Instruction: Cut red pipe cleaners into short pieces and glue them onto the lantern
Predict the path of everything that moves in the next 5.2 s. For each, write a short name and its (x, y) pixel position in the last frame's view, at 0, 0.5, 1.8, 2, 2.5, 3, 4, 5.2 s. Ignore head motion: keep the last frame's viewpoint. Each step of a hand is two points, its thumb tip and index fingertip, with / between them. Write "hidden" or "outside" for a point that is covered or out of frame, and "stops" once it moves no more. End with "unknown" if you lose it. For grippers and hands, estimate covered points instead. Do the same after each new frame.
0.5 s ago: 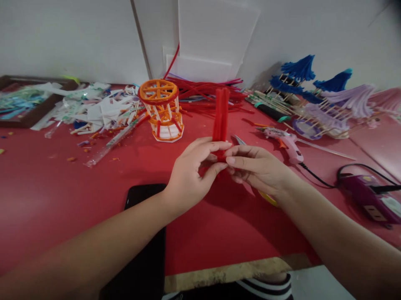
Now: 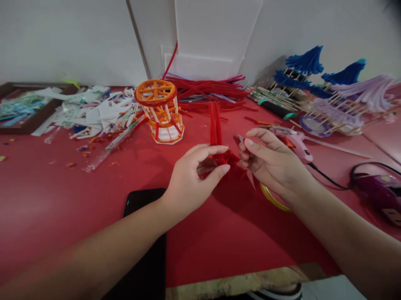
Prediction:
bundle of red pipe cleaners: (216, 137) (226, 137) (218, 144) (207, 138) (217, 146) (214, 145) (219, 145) (223, 143)
left hand: (229, 167)/(228, 150) (219, 152)/(240, 148) (235, 160)/(227, 167) (226, 152)/(216, 161) (234, 159)/(224, 163) (234, 156)/(222, 164) (237, 159)/(225, 166) (234, 163)/(234, 154)
right hand: (243, 142)/(249, 139) (239, 155)/(233, 160) (227, 169)/(226, 176) (229, 160)/(224, 151) (231, 165)/(243, 147) (230, 172)/(231, 141) (229, 171)/(238, 145) (225, 168)/(229, 184)

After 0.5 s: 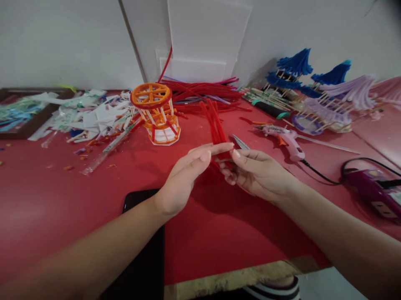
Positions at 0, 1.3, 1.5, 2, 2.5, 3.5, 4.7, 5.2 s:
bundle of red pipe cleaners: (218, 137) (211, 144) (201, 139) (211, 146) (207, 145) (212, 145) (217, 143) (213, 145)
left hand: (211, 152)/(232, 147) (227, 159)/(220, 166) (218, 151)/(210, 161) (226, 158)/(218, 162) (226, 155)/(216, 163) (228, 158)/(219, 165) (226, 162)/(226, 153) (226, 161)/(224, 147)
right hand: (231, 153)/(227, 159) (220, 167)/(221, 175) (223, 160)/(218, 151) (225, 164)/(235, 147) (224, 170)/(223, 141) (223, 170)/(230, 144) (218, 167)/(223, 182) (223, 170)/(221, 172)

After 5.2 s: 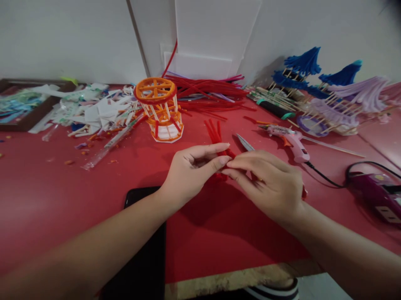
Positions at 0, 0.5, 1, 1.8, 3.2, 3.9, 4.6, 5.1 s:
bundle of red pipe cleaners: (218, 143) (220, 147) (217, 142) (223, 149) (240, 163) (213, 141) (209, 135) (217, 135)
scissors with yellow and red handles: (257, 155) (257, 155) (257, 155) (287, 159) (282, 191) (270, 163) (265, 159) (265, 159)
left hand: (232, 160)/(229, 146) (232, 160)/(229, 148) (227, 162)/(227, 152) (231, 172)/(234, 151) (245, 195)/(252, 172) (228, 165)/(220, 138) (221, 162)/(216, 134) (223, 153)/(226, 139)
right hand: (228, 169)/(226, 171) (231, 167)/(230, 171) (232, 176)/(230, 169) (288, 168)/(300, 168) (291, 214)/(316, 209) (279, 173)/(283, 174) (218, 159)/(219, 163) (228, 154)/(227, 155)

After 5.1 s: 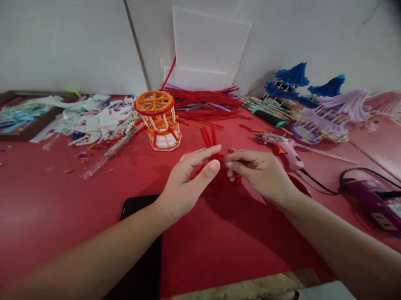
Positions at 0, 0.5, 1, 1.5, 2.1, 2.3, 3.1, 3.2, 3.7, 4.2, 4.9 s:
bundle of red pipe cleaners: (212, 145) (228, 149) (228, 148) (214, 164) (213, 162) (213, 163) (210, 161) (210, 161) (212, 163) (210, 161) (207, 159)
left hand: (218, 163)/(222, 149) (200, 164)/(239, 155) (219, 162)/(220, 140) (230, 174)/(224, 177) (227, 169)/(217, 178) (227, 171)/(217, 179) (224, 166)/(216, 174) (224, 166)/(217, 172) (228, 170)/(220, 175) (225, 166)/(218, 173) (224, 163)/(215, 167)
right hand: (223, 163)/(223, 164) (234, 162)/(230, 172) (230, 162)/(230, 169) (222, 179)/(225, 189) (227, 184)/(218, 189) (226, 186)/(217, 190) (224, 183)/(222, 178) (227, 180)/(224, 177) (227, 178)/(225, 177) (227, 178)/(227, 177) (235, 165)/(233, 157)

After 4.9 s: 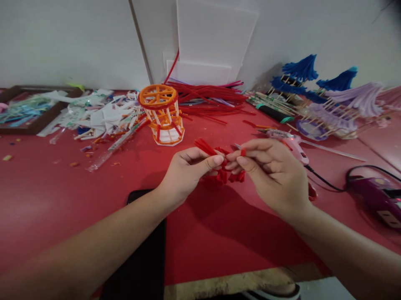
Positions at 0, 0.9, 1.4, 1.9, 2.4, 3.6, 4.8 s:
left hand: (228, 157)/(219, 161) (228, 157)/(215, 166) (232, 161)/(221, 168) (229, 159)/(218, 168) (231, 161)/(219, 170) (227, 161)/(227, 155) (224, 160)/(222, 148)
right hand: (239, 159)/(238, 151) (228, 171)/(220, 168) (228, 170)/(225, 171) (223, 172)/(225, 171) (230, 171)/(227, 174) (224, 168)/(223, 173) (259, 159)/(263, 160)

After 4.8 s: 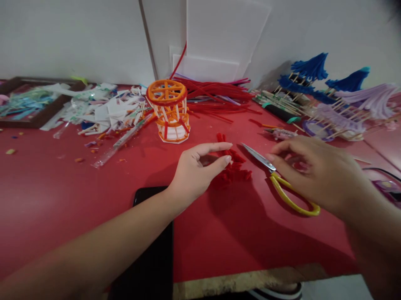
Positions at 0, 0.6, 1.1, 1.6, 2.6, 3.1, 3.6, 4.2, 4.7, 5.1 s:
bundle of red pipe cleaners: (224, 149) (237, 163) (245, 172) (245, 174) (246, 178) (234, 162) (230, 156) (224, 151) (235, 148) (245, 149)
scissors with yellow and red handles: (271, 167) (312, 166) (303, 177) (293, 190) (290, 192) (296, 181) (269, 164) (268, 160) stops
left hand: (234, 159)/(231, 146) (243, 175)/(249, 157) (248, 185)/(256, 166) (248, 188)/(257, 170) (249, 191)/(257, 171) (244, 177)/(245, 158) (239, 172)/(237, 150) (235, 168)/(229, 139) (233, 152)/(243, 138) (236, 159)/(255, 145)
right hand: (268, 158)/(272, 159) (304, 194)/(310, 188) unknown

